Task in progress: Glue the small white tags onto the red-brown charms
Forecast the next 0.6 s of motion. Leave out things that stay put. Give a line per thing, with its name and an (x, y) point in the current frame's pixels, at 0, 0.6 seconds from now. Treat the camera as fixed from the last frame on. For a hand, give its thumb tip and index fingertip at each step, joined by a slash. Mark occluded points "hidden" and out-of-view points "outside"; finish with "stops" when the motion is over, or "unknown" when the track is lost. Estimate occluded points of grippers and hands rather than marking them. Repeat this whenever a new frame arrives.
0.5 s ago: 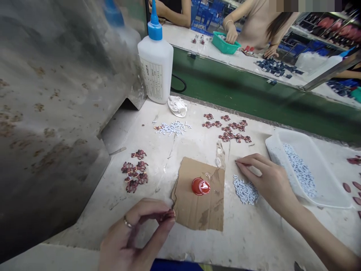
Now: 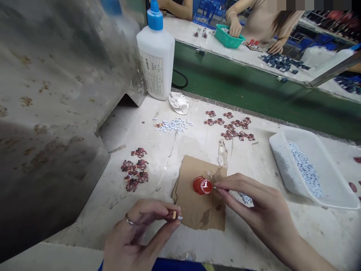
red-brown charm: (172, 215) (179, 230)
left hand: (182, 221)/(173, 221) (178, 227)/(187, 220)

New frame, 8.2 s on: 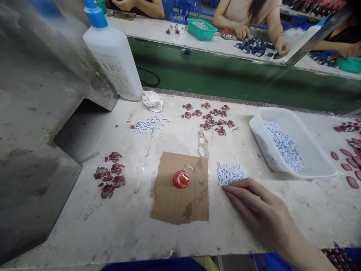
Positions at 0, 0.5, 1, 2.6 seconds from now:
red-brown charm: hidden hidden (156, 216) (166, 212)
small white tag: hidden (225, 195) (225, 193) (180, 207)
right hand: (234, 194)/(223, 191) (232, 203)/(228, 201) (238, 209)/(221, 196) (190, 209)/(172, 212)

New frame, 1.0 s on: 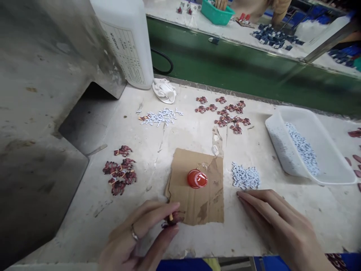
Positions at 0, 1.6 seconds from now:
red-brown charm: (174, 218) (186, 216)
small white tag: (237, 193) (203, 212)
left hand: (171, 220)/(178, 206) (194, 222)/(188, 206)
right hand: (250, 210)/(235, 197) (212, 213)/(199, 219)

